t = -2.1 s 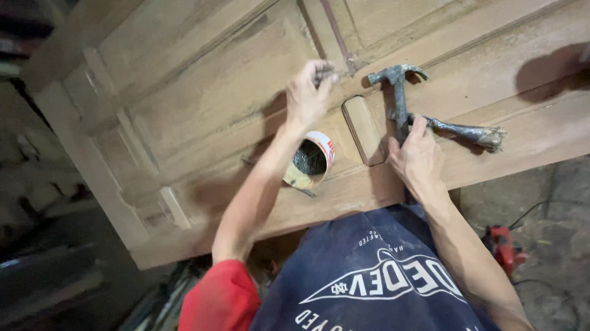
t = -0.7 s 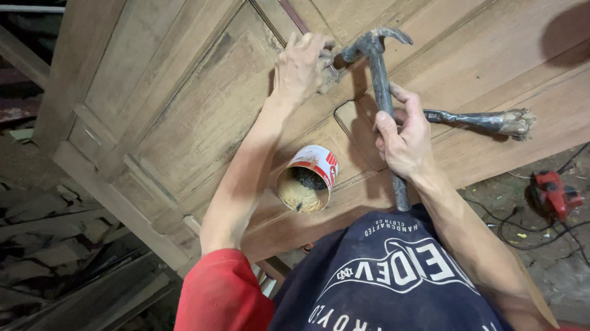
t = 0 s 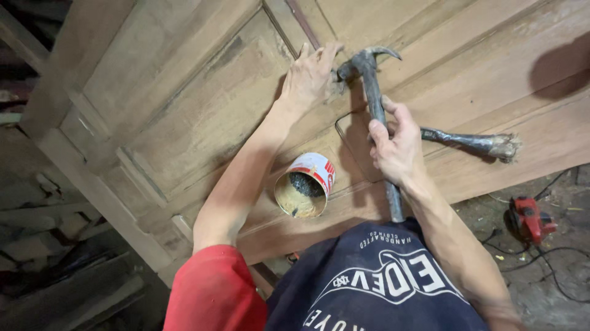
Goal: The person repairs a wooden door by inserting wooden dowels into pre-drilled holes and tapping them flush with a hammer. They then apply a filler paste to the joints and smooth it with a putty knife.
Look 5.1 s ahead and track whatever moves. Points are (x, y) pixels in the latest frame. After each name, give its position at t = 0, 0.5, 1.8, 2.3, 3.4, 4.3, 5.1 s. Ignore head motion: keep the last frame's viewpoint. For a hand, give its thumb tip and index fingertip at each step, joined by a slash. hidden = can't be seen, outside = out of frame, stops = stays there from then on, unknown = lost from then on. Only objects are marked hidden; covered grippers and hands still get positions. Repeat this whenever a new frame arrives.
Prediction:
metal claw hammer: (375, 106) (369, 104) (416, 79) (376, 103) (381, 74) (381, 74) (339, 65)
left hand: (327, 75)/(337, 47) (315, 49)/(260, 5) (316, 47)/(260, 4) (315, 40)/outside (248, 175)/(250, 161) (329, 112)/(327, 100) (252, 40)/(260, 7)
right hand: (372, 125)/(379, 103) (364, 127)/(371, 104) (382, 118)/(397, 101) (367, 130)/(372, 118) (278, 172)/(279, 167) (343, 103)/(340, 117) (328, 68)/(337, 39)

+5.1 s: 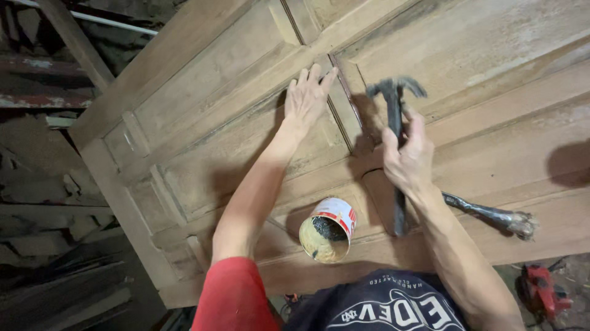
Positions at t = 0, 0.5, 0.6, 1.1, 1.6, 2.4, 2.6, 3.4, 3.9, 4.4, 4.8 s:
metal claw hammer: (395, 129) (373, 126) (372, 126) (373, 122) (370, 98) (380, 103) (379, 115) (382, 96) (386, 110) (381, 90) (383, 90)
left hand: (319, 90)/(334, 66) (321, 75)/(329, 53) (327, 66)/(326, 44) (325, 62)/(333, 43) (325, 68)/(335, 48) (331, 60)/(318, 36) (328, 62)/(302, 33) (331, 63)/(310, 26) (334, 66)/(331, 64) stops
right hand: (390, 132)/(403, 111) (368, 121)/(373, 100) (367, 120)/(372, 98) (366, 115)/(373, 92) (365, 93)/(372, 74) (374, 94)/(382, 76) (371, 108)/(381, 88) (374, 90)/(384, 70) (373, 102)/(384, 84) (365, 81)/(376, 60) (370, 75)/(375, 55)

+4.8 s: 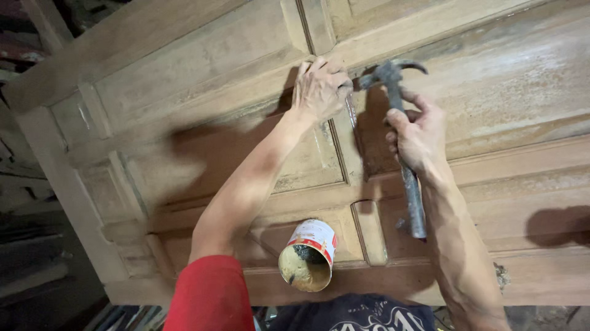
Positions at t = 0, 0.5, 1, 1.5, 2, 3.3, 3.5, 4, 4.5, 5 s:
metal claw hammer: (400, 121) (403, 123) (398, 119) (395, 126) (384, 128) (405, 119) (398, 119) (381, 130) (419, 154) (423, 170)
left hand: (347, 86)/(347, 85) (344, 79)/(335, 62) (338, 75)/(332, 43) (345, 70)/(328, 36) (345, 70)/(328, 37) (343, 70)/(331, 40) (342, 69)/(331, 41) (349, 75)/(334, 33) (352, 81)/(346, 45) (353, 73)/(342, 43)
right hand: (393, 111)/(400, 87) (396, 114)/(405, 92) (391, 111)/(398, 87) (389, 115)/(394, 93) (383, 121)/(391, 97) (380, 117)/(391, 99) (388, 121)/(400, 101) (376, 122)/(387, 104) (412, 156)/(429, 137) (419, 171)/(431, 155)

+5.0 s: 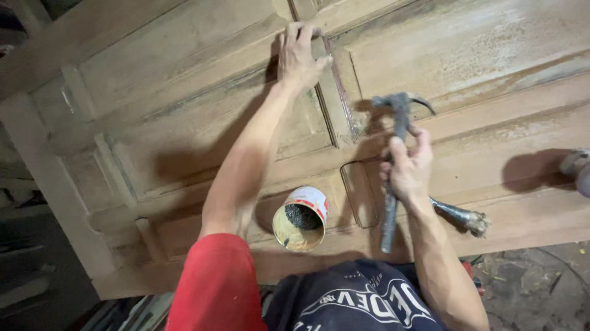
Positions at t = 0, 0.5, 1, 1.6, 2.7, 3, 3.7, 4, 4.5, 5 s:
metal claw hammer: (397, 149) (419, 132) stops
chisel with frayed handle: (444, 211) (444, 211) (444, 211) (444, 211) (444, 211) (444, 211) (481, 173) (505, 181) (468, 151) (468, 151)
bunch of small nails: hidden hidden hidden hidden (348, 180) (361, 170) (420, 164) (422, 140) (399, 53) (402, 43)
left hand: (327, 62)/(315, 34) (274, 177)/(287, 174) (259, 176)/(271, 171) (258, 177)/(269, 171) (334, 190)/(334, 174) (361, 173)/(358, 158) (435, 167)/(431, 155) (434, 144)/(429, 131) (403, 53)/(403, 48) (406, 40)/(404, 39)
right hand: (392, 142)/(401, 128) (306, 220)/(305, 212) (288, 200)/(293, 201) (288, 200)/(293, 197) (345, 184)/(346, 178) (372, 177)/(371, 167) (501, 205)/(517, 194) (494, 184)/(512, 172) (515, 34)/(541, 39) (521, 21)/(549, 27)

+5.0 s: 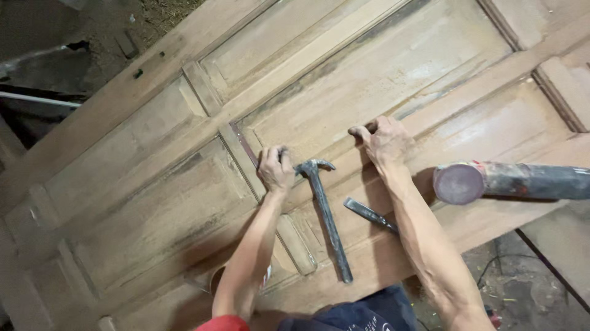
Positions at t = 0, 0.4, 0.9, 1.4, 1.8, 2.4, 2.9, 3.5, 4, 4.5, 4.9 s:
metal claw hammer: (324, 208) (324, 208) (324, 208) (324, 208) (324, 208) (317, 202) (340, 244) (351, 241) (327, 229) (309, 208) (312, 213)
bunch of small nails: (282, 152) (282, 150) (285, 149) (277, 153) (271, 155) (263, 159) (260, 168) (255, 180) (264, 188) stops
left hand: (284, 149)/(283, 148) (285, 144)/(283, 144) (287, 145)/(286, 142) (285, 147)/(285, 145) (285, 145)/(284, 144) (273, 154)/(267, 147) (262, 183)/(256, 176) (265, 179)/(260, 169) (266, 188)/(267, 178) (265, 194)/(266, 177) (265, 190)/(262, 172)
right hand: (353, 128)/(372, 130) (348, 148)/(370, 127) (318, 82)/(351, 47) (318, 90)/(362, 67) (324, 107)/(353, 85) (320, 216)/(327, 197) (350, 254)/(350, 232) (343, 250)/(343, 237) (312, 233)/(317, 217) (296, 213)/(301, 193) (301, 214)/(306, 194)

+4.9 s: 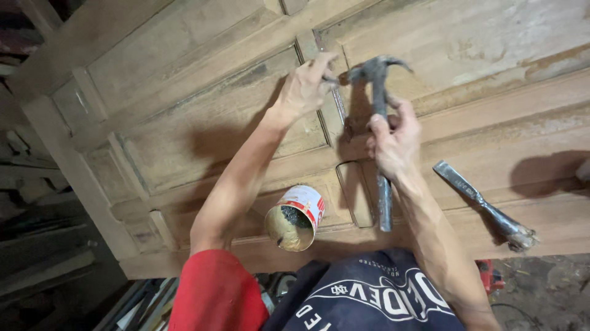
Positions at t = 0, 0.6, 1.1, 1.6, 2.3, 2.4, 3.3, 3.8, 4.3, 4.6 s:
metal claw hammer: (380, 120) (376, 127) (365, 126) (408, 110) (370, 136) (372, 130) (391, 197) stops
chisel with frayed handle: (482, 203) (482, 203) (482, 203) (482, 203) (482, 203) (482, 203) (488, 202) (383, 246) (323, 199) (323, 194)
bunch of small nails: (329, 79) (321, 63) (323, 59) (327, 59) (328, 57) (333, 50) hidden hidden (257, 156) (256, 159)
left hand: (328, 79)/(332, 52) (331, 68)/(321, 43) (330, 67)/(321, 42) (330, 64)/(324, 40) (334, 58)/(328, 32) (337, 57)/(331, 30) (257, 192)/(247, 181) (250, 175)/(243, 168) (268, 153)/(257, 151) (266, 152)/(256, 153)
right hand: (376, 116)/(387, 92) (375, 119)/(384, 99) (371, 120)/(383, 104) (379, 115)/(394, 102) (363, 129)/(372, 111) (361, 126)/(370, 108) (501, 224)/(518, 219) (383, 255)/(400, 244) (331, 206)/(333, 194) (334, 204)/(335, 193)

